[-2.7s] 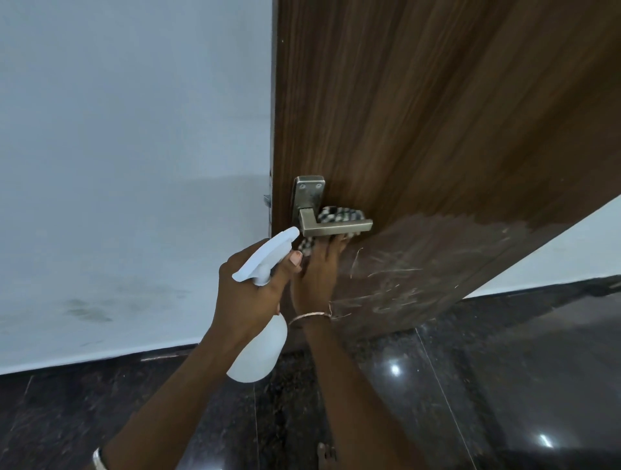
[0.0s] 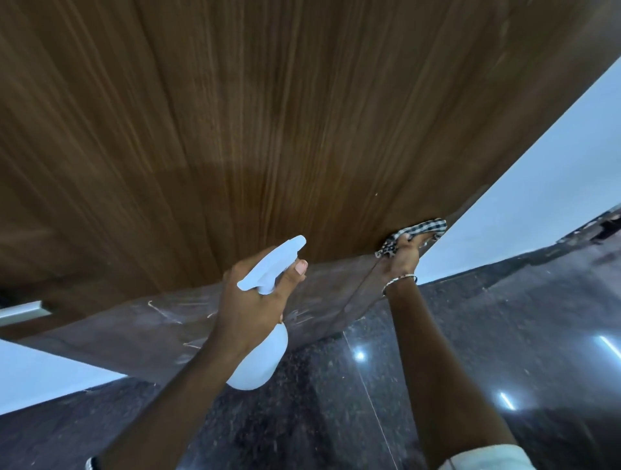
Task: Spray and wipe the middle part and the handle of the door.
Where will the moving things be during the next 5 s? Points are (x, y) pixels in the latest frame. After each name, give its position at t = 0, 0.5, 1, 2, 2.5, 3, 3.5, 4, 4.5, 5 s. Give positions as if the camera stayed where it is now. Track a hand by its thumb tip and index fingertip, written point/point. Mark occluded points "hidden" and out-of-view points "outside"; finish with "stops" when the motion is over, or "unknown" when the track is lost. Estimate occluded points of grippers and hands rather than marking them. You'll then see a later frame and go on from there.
white spray bottle: hidden (298, 303) (316, 295) (111, 409) (80, 412) (98, 415) (62, 436) (49, 465) (43, 469) outside
black-and-white checkered cloth: hidden (482, 178) (412, 247) (221, 253) (173, 281) (167, 312) (160, 306) (30, 342) (94, 355) (72, 357)

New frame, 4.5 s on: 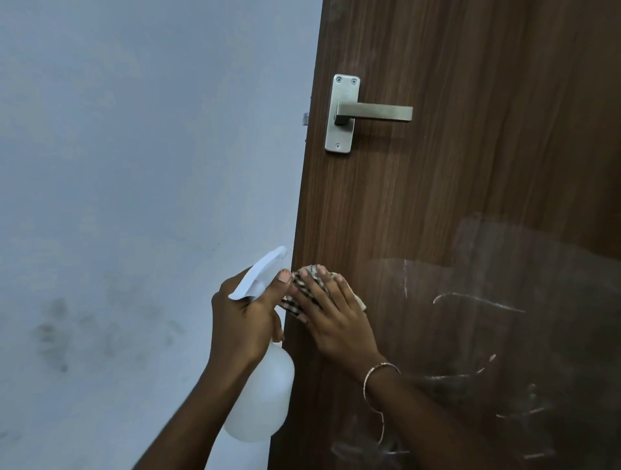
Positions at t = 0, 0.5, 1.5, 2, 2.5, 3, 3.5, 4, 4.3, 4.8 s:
white spray bottle: (262, 349) (254, 381) (368, 343) (442, 353) (468, 334) (498, 327) (517, 332) (531, 329) (545, 329) (542, 335)
black-and-white checkered cloth: (316, 293) (311, 271) (505, 227) (445, 225) (585, 235) (571, 231) (548, 238) outside (595, 257) outside
left hand: (281, 271)/(278, 264) (279, 300)/(278, 290) (394, 271)/(377, 264) (453, 283)/(443, 277) (472, 275)/(472, 272) (516, 268)/(507, 268) (542, 276)/(528, 273) (565, 275)/(548, 275) (578, 272)/(568, 275) (575, 280)/(567, 286)
right hand: (305, 310)/(297, 280) (300, 285)/(303, 253) (492, 232)/(511, 207) (438, 241)/(440, 207) (570, 242)/(594, 222) (565, 242)/(572, 211) (530, 245)/(542, 224) outside (576, 265)/(597, 238) outside

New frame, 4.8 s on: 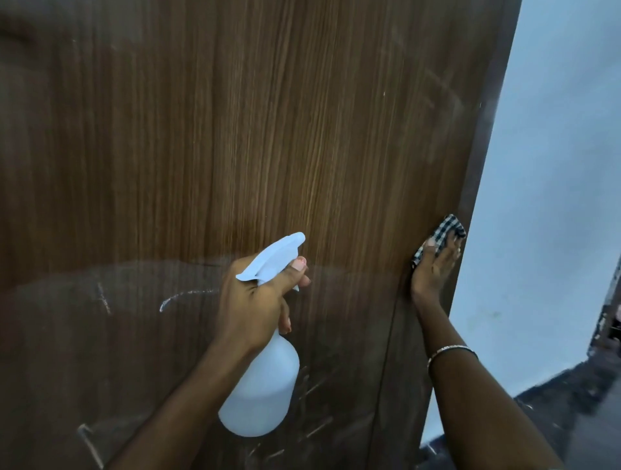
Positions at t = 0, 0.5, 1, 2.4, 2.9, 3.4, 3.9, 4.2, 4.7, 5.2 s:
white spray bottle: (264, 339) (264, 352) (281, 375) (278, 398) (272, 399) (233, 406) (233, 413) (231, 414) outside outside
black-and-white checkered cloth: (440, 240) (448, 206) (432, 280) (422, 296) (425, 304) (335, 265) (320, 330) (333, 204) (312, 302) (282, 345)
left hand: (298, 262)/(302, 266) (299, 272)/(295, 275) (321, 295)/(316, 300) (314, 319)/(309, 318) (308, 317)/(306, 315) (268, 310)/(272, 322) (266, 316)/(270, 327) (263, 317)/(266, 322) (246, 349)/(243, 348) (216, 358)/(216, 360)
right hand: (432, 242)/(449, 235) (443, 203)/(463, 200) (430, 272)/(448, 269) (414, 293)/(431, 292) (418, 296)/(439, 292) (316, 274)/(344, 248) (300, 351)/(320, 316) (312, 220)/(333, 187) (292, 324)/(306, 284) (268, 371)/(277, 330)

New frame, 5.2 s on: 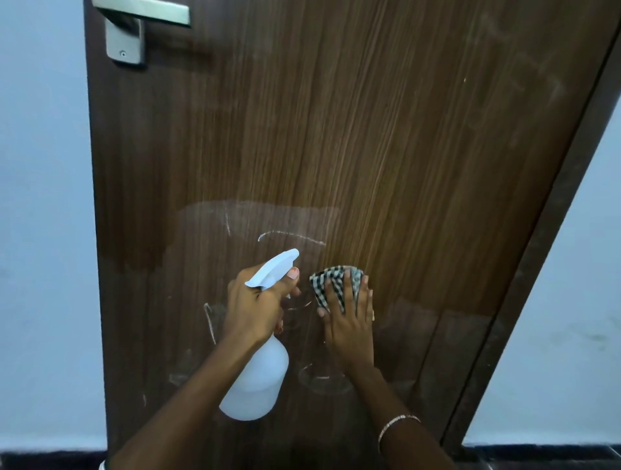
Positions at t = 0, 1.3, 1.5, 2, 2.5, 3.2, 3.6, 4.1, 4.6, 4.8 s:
white spray bottle: (260, 341) (231, 323) (226, 322) (227, 325) (202, 333) (161, 338) (143, 328) (131, 332) (107, 347) (96, 354)
black-and-white checkered cloth: (339, 289) (299, 266) (295, 254) (282, 258) (281, 179) (257, 202) (221, 188) (198, 248) (180, 269) (166, 247)
left hand: (290, 268)/(290, 271) (255, 257)/(258, 259) (252, 254)/(255, 255) (250, 254)/(251, 253) (223, 260)/(219, 258) (182, 265)/(178, 266) (164, 257)/(152, 250) (154, 264)/(145, 258) (128, 277)/(117, 268) (121, 281)/(114, 275)
right hand: (325, 306)/(336, 276) (280, 286)/(283, 254) (277, 273)/(280, 241) (252, 283)/(260, 247) (264, 198)/(273, 165) (241, 221)/(251, 188) (210, 209)/(208, 174) (185, 270)/(171, 238) (165, 296)/(151, 263) (167, 267)/(147, 234)

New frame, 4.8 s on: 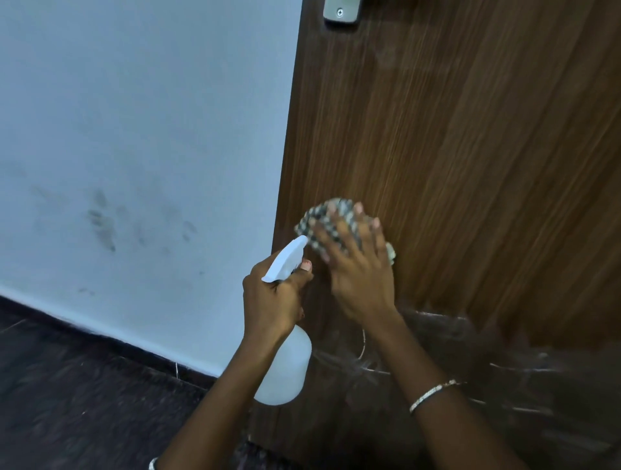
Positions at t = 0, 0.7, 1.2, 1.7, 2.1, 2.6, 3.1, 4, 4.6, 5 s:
white spray bottle: (284, 328) (241, 344) (237, 351) (240, 351) (248, 350) (261, 360) (275, 360) (310, 365) (295, 354) (297, 344)
black-and-white checkered cloth: (337, 229) (301, 244) (293, 283) (365, 222) (339, 266) (306, 257) (439, 282) (454, 281) (500, 303) (312, 254)
left hand: (307, 260)/(298, 253) (261, 280)/(261, 277) (259, 284)/(251, 275) (264, 287)/(260, 280) (273, 286)/(267, 279) (286, 294)/(280, 287) (301, 298)/(289, 288) (343, 308)/(331, 301) (322, 294)/(308, 282) (321, 283)/(308, 272)
right hand: (334, 249)/(323, 214) (301, 262)/(286, 228) (288, 305)/(267, 277) (342, 231)/(358, 201) (338, 286)/(328, 254) (284, 270)/(296, 238) (408, 286)/(442, 268) (423, 286)/(452, 269) (472, 308)/(516, 299) (299, 268)/(306, 239)

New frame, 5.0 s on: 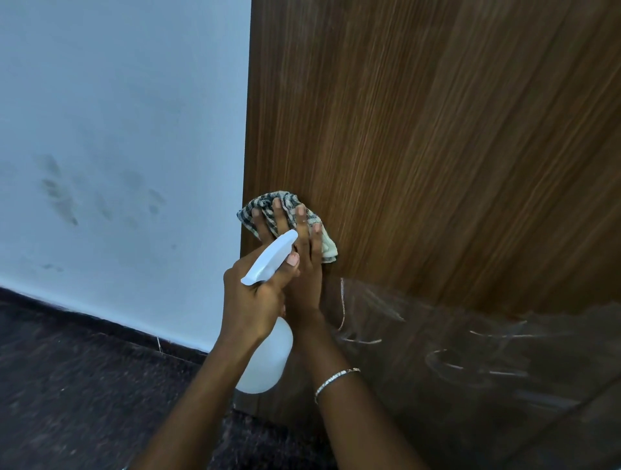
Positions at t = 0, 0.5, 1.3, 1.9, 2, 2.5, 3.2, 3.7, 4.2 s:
white spray bottle: (266, 320) (289, 329) (368, 358) (372, 345) (372, 344) (376, 341) (388, 340) (426, 370) (436, 359)
black-and-white checkered cloth: (284, 223) (500, 276) (601, 313) (479, 264) (557, 279) (442, 258) (459, 235) outside (547, 295)
left hand: (291, 255)/(279, 243) (323, 267)/(308, 249) (429, 302)/(411, 296) (420, 289)/(406, 278) (422, 287)/(404, 277) (422, 284)/(410, 273) (434, 286)/(423, 275) (485, 325)/(473, 323) (493, 315)/(481, 304)
right hand: (270, 238)/(277, 207) (466, 279)/(507, 267) (567, 317)/(609, 310) (461, 282)/(479, 249) (534, 288)/(562, 265) (403, 273)/(431, 242) (426, 254)/(454, 220) outside (518, 300)/(560, 276)

